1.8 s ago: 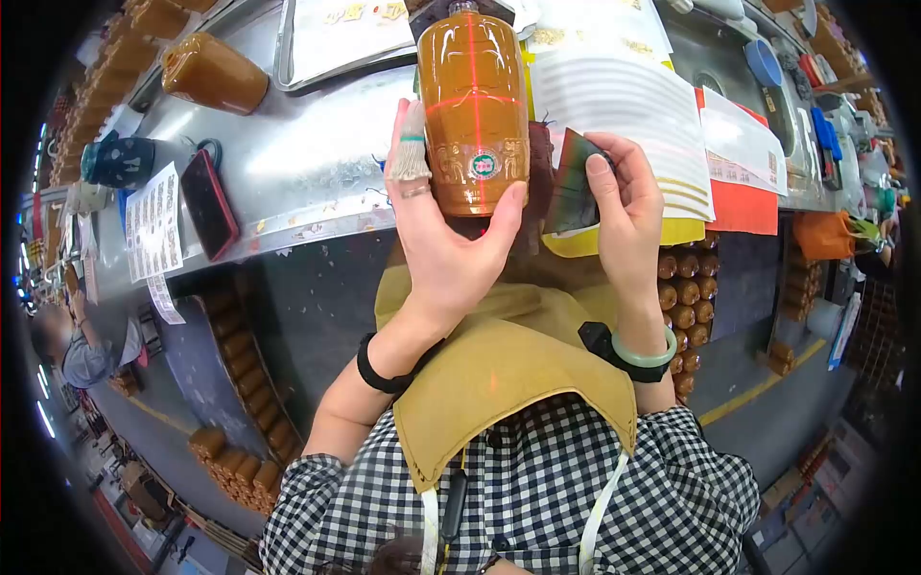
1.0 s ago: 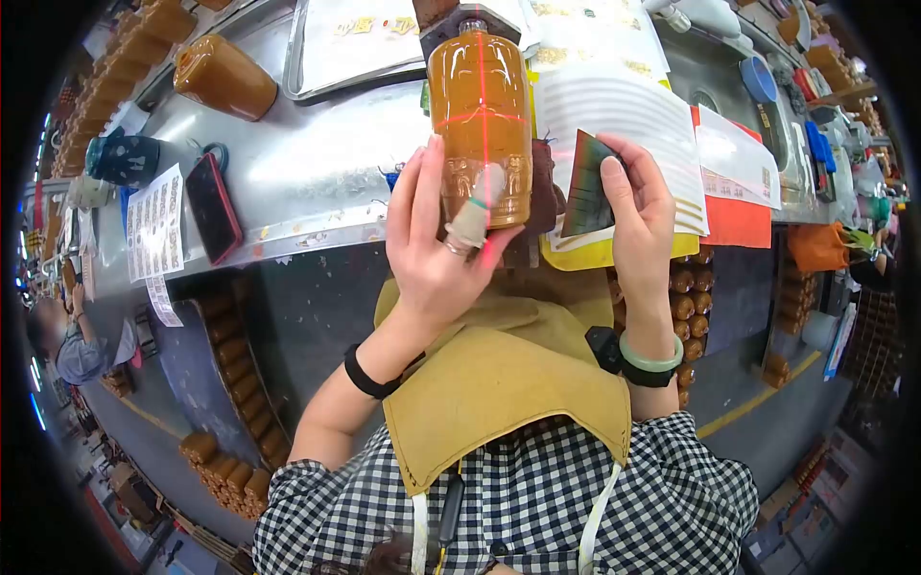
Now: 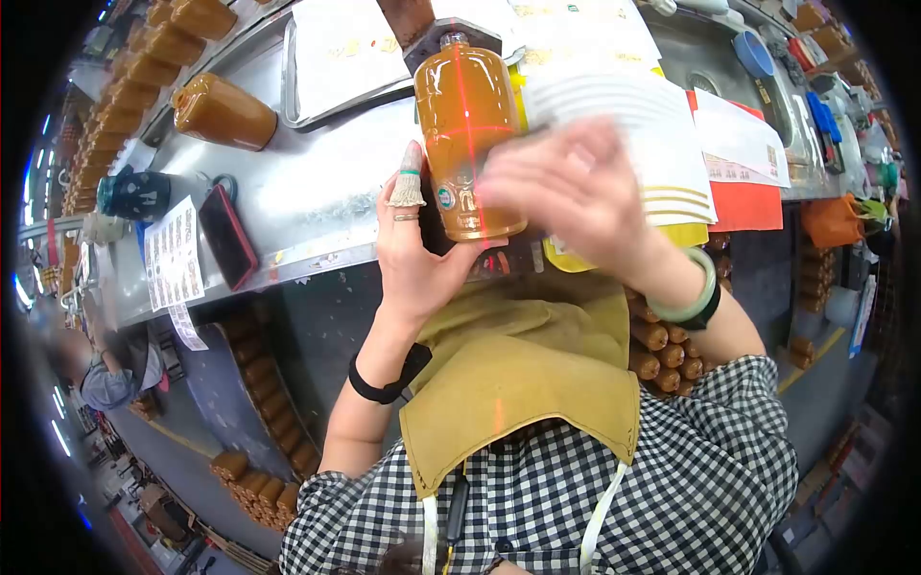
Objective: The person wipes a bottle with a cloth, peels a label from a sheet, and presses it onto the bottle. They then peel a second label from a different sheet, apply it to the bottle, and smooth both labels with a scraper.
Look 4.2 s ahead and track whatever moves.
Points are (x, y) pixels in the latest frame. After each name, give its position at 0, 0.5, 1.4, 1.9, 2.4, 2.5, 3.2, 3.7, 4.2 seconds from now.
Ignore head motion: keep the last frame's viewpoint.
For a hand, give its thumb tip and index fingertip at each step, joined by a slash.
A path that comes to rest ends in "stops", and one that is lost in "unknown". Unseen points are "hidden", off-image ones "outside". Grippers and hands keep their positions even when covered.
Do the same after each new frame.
dark flat scraper: (564, 123) (560, 116) (554, 129) (550, 137) (549, 152) (546, 151) (488, 156) (463, 269) (578, 146)
left hand: (493, 232)/(413, 148) (487, 225)/(460, 171) (504, 232)/(406, 149) (449, 171)/(410, 102) (453, 170)/(415, 93) (458, 170)/(414, 92) (483, 225)/(421, 139) (471, 228)/(417, 143) (502, 237)/(502, 165)
right hand: (514, 199)/(497, 187) (571, 117)/(566, 95) (474, 182)/(447, 154) (563, 128)/(550, 101) (558, 141)/(549, 116) (559, 142)/(547, 114) (512, 171)/(501, 148) (505, 274)/(474, 275) (581, 163)/(578, 137)

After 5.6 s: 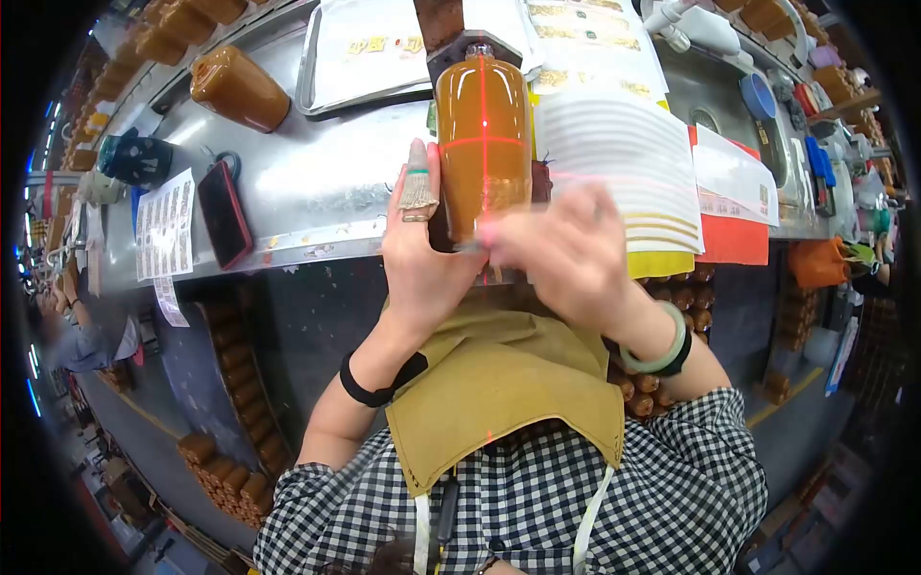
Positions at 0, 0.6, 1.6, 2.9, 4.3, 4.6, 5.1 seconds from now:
dark flat scraper: hidden hidden (514, 240) (553, 21) outside outside (654, 16)
gold character label: (414, 43) (414, 43) (414, 43) (414, 43) outside outside (557, 20)
gold character label: (368, 46) (368, 46) (368, 46) (368, 46) hidden (459, 96) (412, 74)
left hand: (493, 234)/(431, 145) (506, 235)/(421, 137) (479, 234)/(449, 154) (485, 252)/(417, 169) (370, 85)/(320, 27) (432, 48)/outside (377, 49)/(356, 29)
right hand: (511, 251)/(498, 232) (529, 167)/(514, 144) (519, 234)/(528, 200) (530, 12)/(534, 7) outside outside (594, 14)/(583, 0)

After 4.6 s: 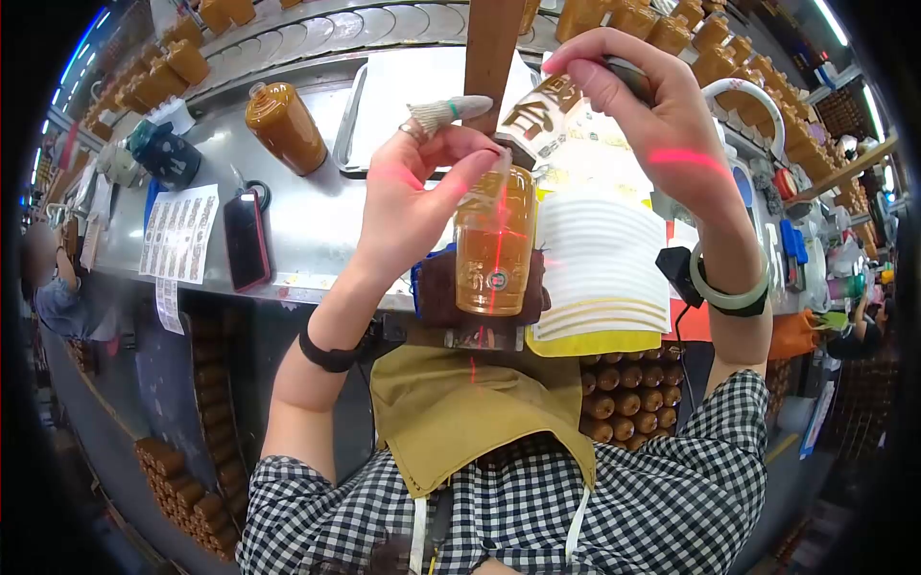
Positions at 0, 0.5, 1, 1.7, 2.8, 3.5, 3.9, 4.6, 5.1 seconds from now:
amber ceramic bottle: (495, 239) (495, 239) (501, 229) (507, 219) stops
dark flat scraper: (629, 81) (645, 155) (545, 194) (559, 177) (561, 179) (562, 178) (564, 178) (570, 210) (573, 192)
gold character label: (544, 111) (581, 169) (510, 213) (513, 210) stops
gold character label: (486, 190) (447, 158) (420, 137) stops
left hand: (486, 160)/(476, 106) (416, 126)/(401, 101) (504, 233)/(461, 175) (518, 233)/(480, 179) (519, 232)/(484, 179) (506, 203)/(477, 167) (510, 204)/(478, 166) (507, 193)/(477, 158) (519, 203)/(482, 164)
right hand: (575, 74)/(556, 72) (603, 151)/(597, 138) (520, 199)/(515, 190) (520, 179)/(521, 164) (523, 181)/(523, 166) (524, 181)/(525, 167) (526, 181)/(526, 167) (525, 203)/(539, 173) (533, 183)/(536, 166)

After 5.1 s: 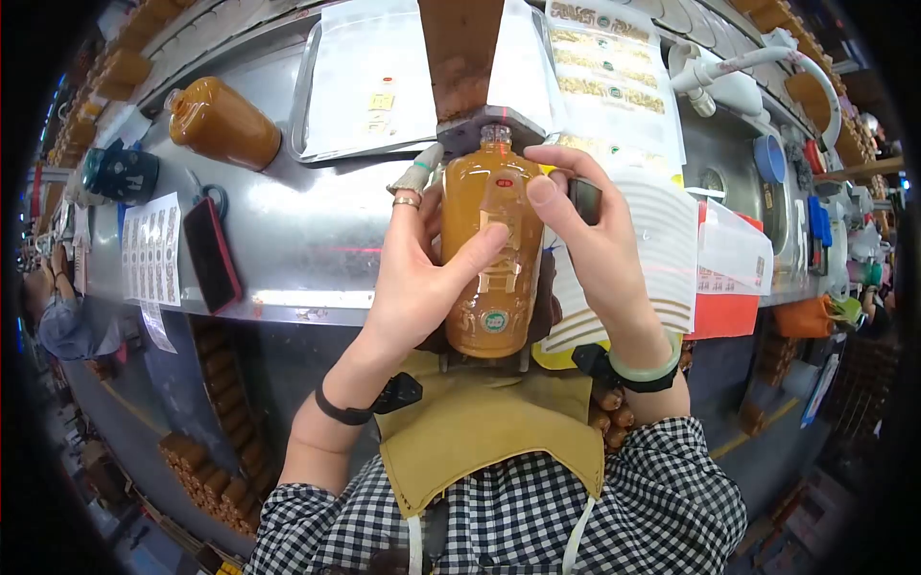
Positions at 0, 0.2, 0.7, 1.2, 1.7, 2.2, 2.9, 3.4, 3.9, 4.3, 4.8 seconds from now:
dark flat scraper: (583, 200) (569, 170) (570, 164) (503, 167) (563, 139) (565, 253) (578, 268) (589, 210) (525, 191) (486, 244) (515, 279)
right hand: (522, 191)/(528, 155) (509, 160)/(515, 159) (508, 153)/(514, 164) (536, 160)/(498, 140) (587, 136)/(556, 111) (507, 256)/(538, 185) (530, 258)/(544, 185) (591, 203)/(602, 136) (568, 192)/(536, 166) (546, 252)/(524, 234) (537, 323)/(522, 302)

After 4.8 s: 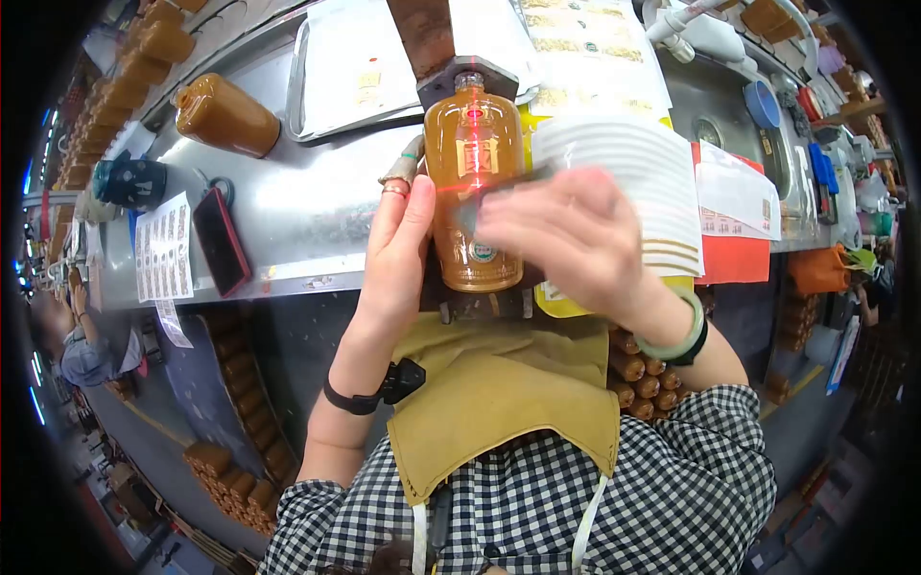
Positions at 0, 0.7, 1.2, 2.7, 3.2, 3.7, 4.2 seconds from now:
dark flat scraper: (489, 201) (574, 137) (565, 157) hidden hidden hidden (436, 180)
left hand: (424, 178)/(437, 145) (459, 184)/(441, 139) (462, 187)/(447, 145) (391, 158)/(413, 109) (497, 296)/(400, 184) (480, 273)/(413, 190) (487, 274)/(424, 201)
right hand: (519, 247)/(498, 222) (576, 148)/(591, 113) (567, 166)/(567, 134) (519, 136)/(491, 105) (477, 194)/(444, 183) (488, 270)/(447, 266) (468, 181)/(452, 156)

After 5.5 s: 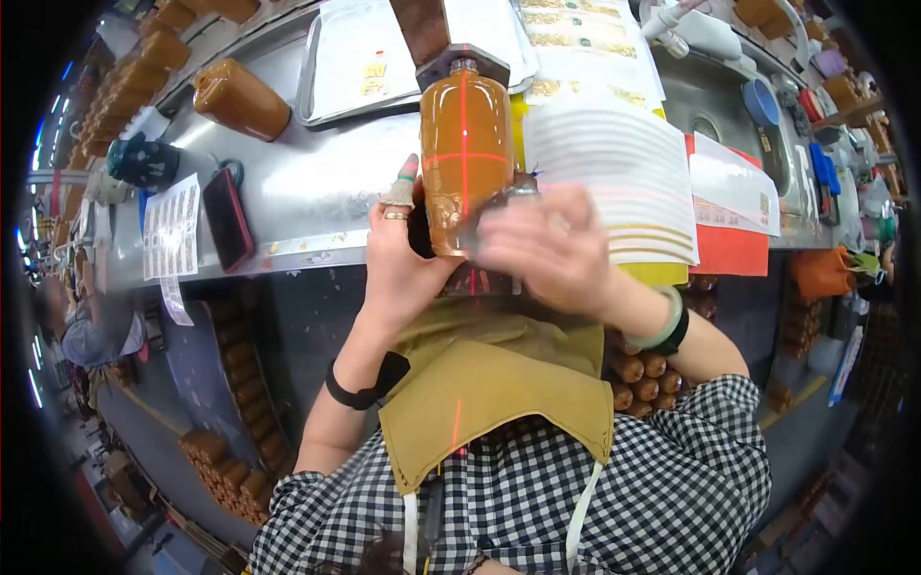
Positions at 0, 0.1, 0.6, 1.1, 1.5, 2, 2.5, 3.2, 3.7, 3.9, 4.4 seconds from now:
amber ceramic bottle: (466, 158) (468, 158) (474, 163) (467, 162) (468, 160) (482, 158) stops
dark flat scraper: (492, 213) (465, 269) (521, 182) (495, 264) (483, 228) (629, 161) hidden hidden hidden hidden hidden
small printed label: (764, 204) (764, 204) (764, 204) (764, 204) (764, 204) (764, 204) (764, 204) (770, 187) (770, 183) (770, 181) (729, 116)
left hand: (468, 240)/(410, 161) (472, 241)/(421, 161) (483, 249)/(424, 161) (482, 242)/(421, 172) (480, 241)/(420, 171) (479, 238)/(438, 165) (464, 238)/(447, 168) unknown
right hand: (508, 254)/(490, 247) (508, 268)/(491, 264) (532, 217)/(514, 206) (518, 255)/(489, 249) (511, 253)/(492, 238) (586, 166)/(619, 163) (767, 204)/(776, 194) (759, 177)/(761, 180) (765, 151)/(767, 147) (763, 184)/(763, 182) (728, 109)/(730, 106)

